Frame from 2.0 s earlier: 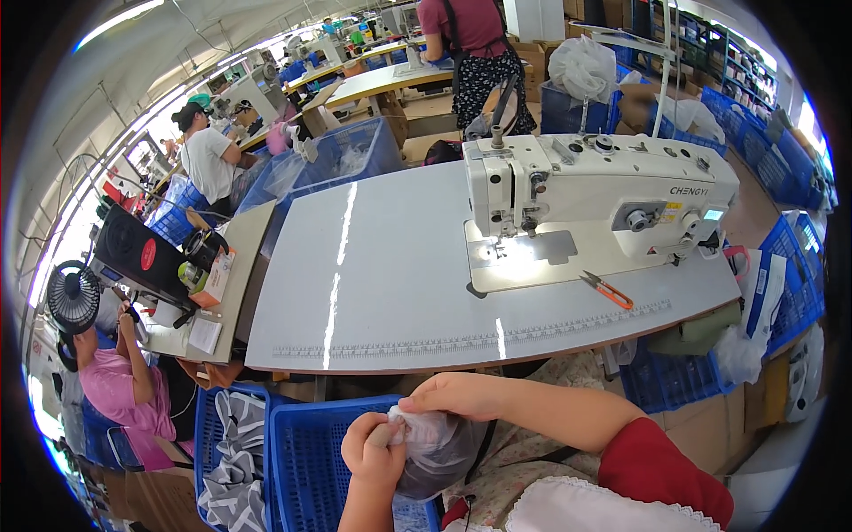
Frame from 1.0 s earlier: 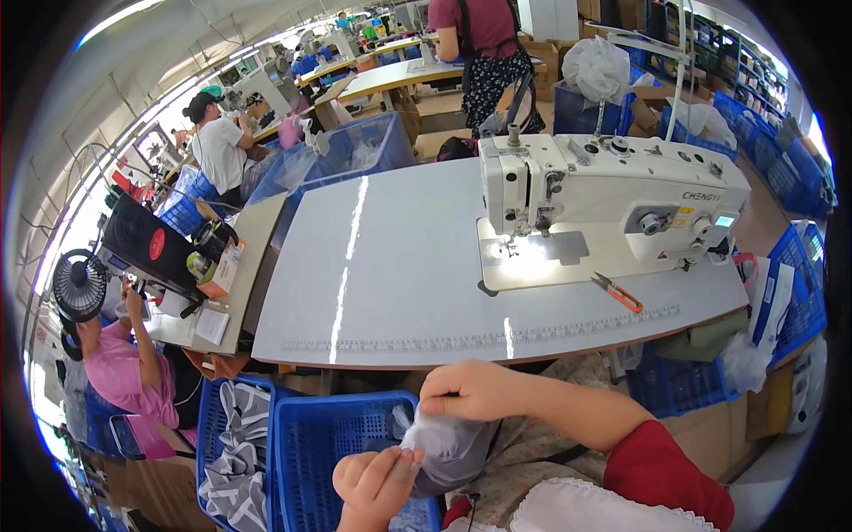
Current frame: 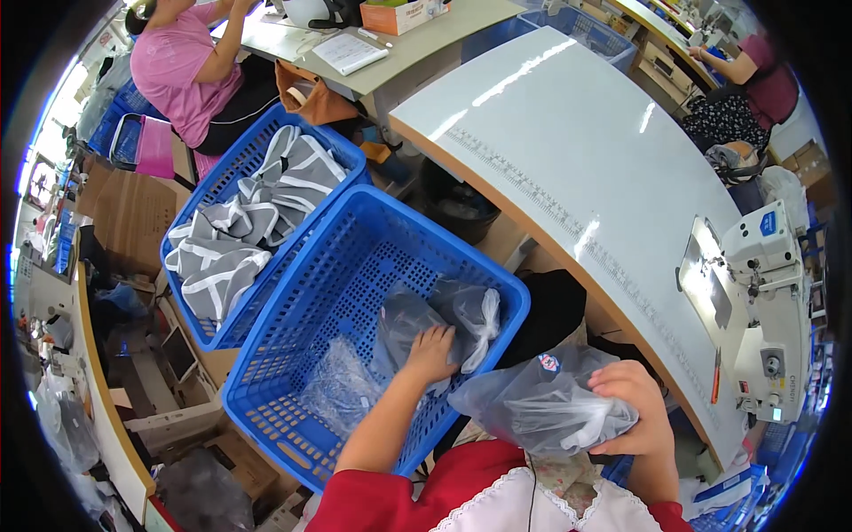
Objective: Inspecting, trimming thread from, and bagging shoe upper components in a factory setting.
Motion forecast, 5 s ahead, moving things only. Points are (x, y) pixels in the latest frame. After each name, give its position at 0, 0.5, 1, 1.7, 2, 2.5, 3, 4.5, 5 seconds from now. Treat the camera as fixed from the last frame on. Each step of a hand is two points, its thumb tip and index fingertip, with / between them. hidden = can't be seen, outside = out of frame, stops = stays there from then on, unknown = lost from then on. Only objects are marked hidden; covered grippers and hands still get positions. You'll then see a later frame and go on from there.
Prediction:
small clear bag of dark gray pieces: (539, 403) (518, 405) (601, 430) (694, 502) (718, 521) hidden hidden outside outside
large knotted clear bag of gray pieces: (433, 326) (447, 330) (432, 330) (494, 189) (543, 304) outside outside outside outside
left hand: (448, 351)/(450, 331) (491, 328)/(479, 329) (427, 311)/(430, 307) (552, 86)/(554, 85) (532, 111)/(526, 95) outside outside outside outside
right hand: (589, 451)/(602, 391) (564, 452)/(580, 401) (574, 453)/(596, 419) (636, 400)/(621, 380) (694, 441)/(677, 416) (726, 503)/(724, 482) outside/(679, 524) outside outside/(397, 521)

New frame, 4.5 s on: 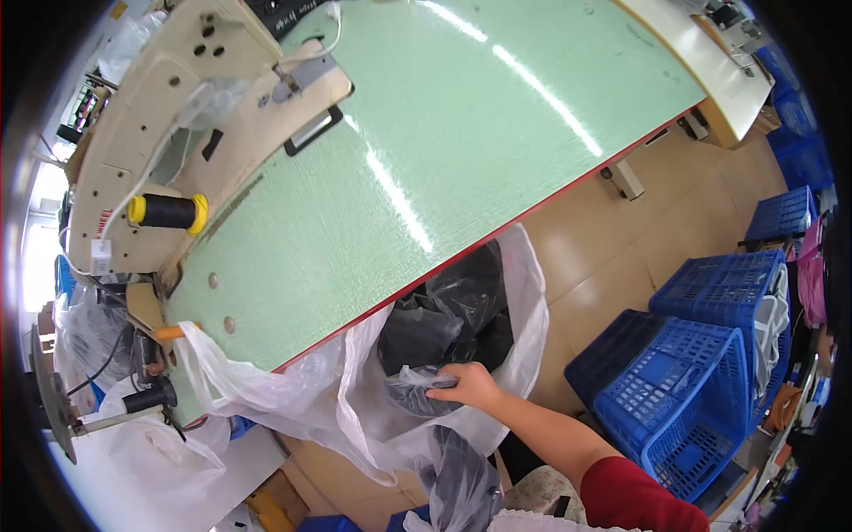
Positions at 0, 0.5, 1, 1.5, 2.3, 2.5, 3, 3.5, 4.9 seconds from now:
small clear bag of dark gray pieces: (423, 391) (477, 398) (484, 368) (496, 351) (512, 320) (512, 320) hidden hidden hidden
large knotted clear bag of gray pieces: (459, 481) (448, 468) (449, 453) (468, 413) (499, 379) (502, 392) (490, 360) (487, 349) (503, 350)
loose-topped clear bag of dark pieces: (415, 339) (415, 339) (415, 339) (415, 339) (415, 339) (415, 339) (415, 339) (426, 343) (422, 364)
left hand: (413, 488)/(420, 474) (428, 500)/(440, 495) (422, 485)/(437, 487) (465, 452)/(462, 440) (478, 351)/(480, 349) (491, 368)/(493, 366) (476, 338)/(471, 341) (400, 325)/(403, 311) (379, 318)/(385, 318)
right hand: (434, 397)/(447, 381) (496, 405)/(509, 398) (493, 359)/(504, 355) (514, 345)/(515, 342) (502, 343)/(487, 359) (518, 366)/(499, 375) (478, 385)/(488, 391) (464, 362)/(471, 347) (452, 352)/(453, 351)

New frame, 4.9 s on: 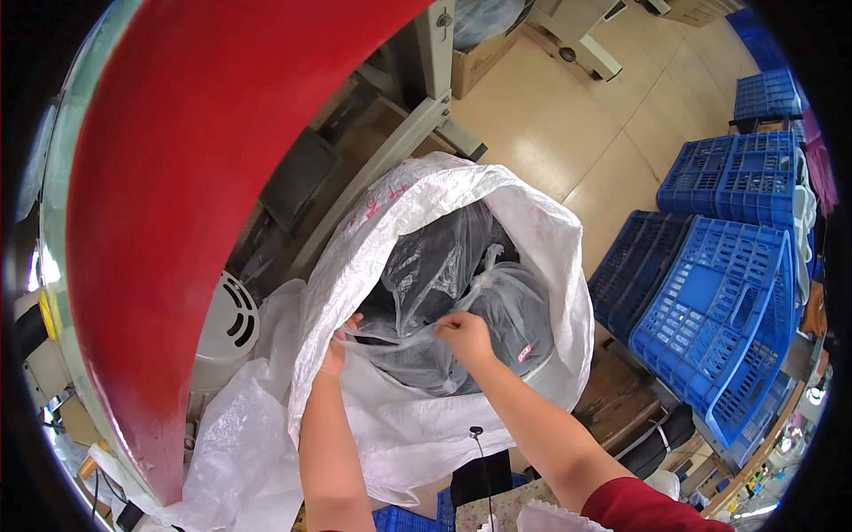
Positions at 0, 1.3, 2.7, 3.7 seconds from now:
large white woven sack: (439, 326) (439, 326) (459, 318) (459, 344)
loose-topped clear bag of dark pieces: (406, 356) (400, 343) (389, 333) hidden
left hand: (331, 318)/(339, 314) (379, 317)/(373, 313) (386, 323)/(380, 306) (369, 470)/(374, 460)
right hand: (439, 332)/(441, 329) (393, 326)/(393, 315) (562, 328)/(561, 313) (501, 380)/(493, 377)

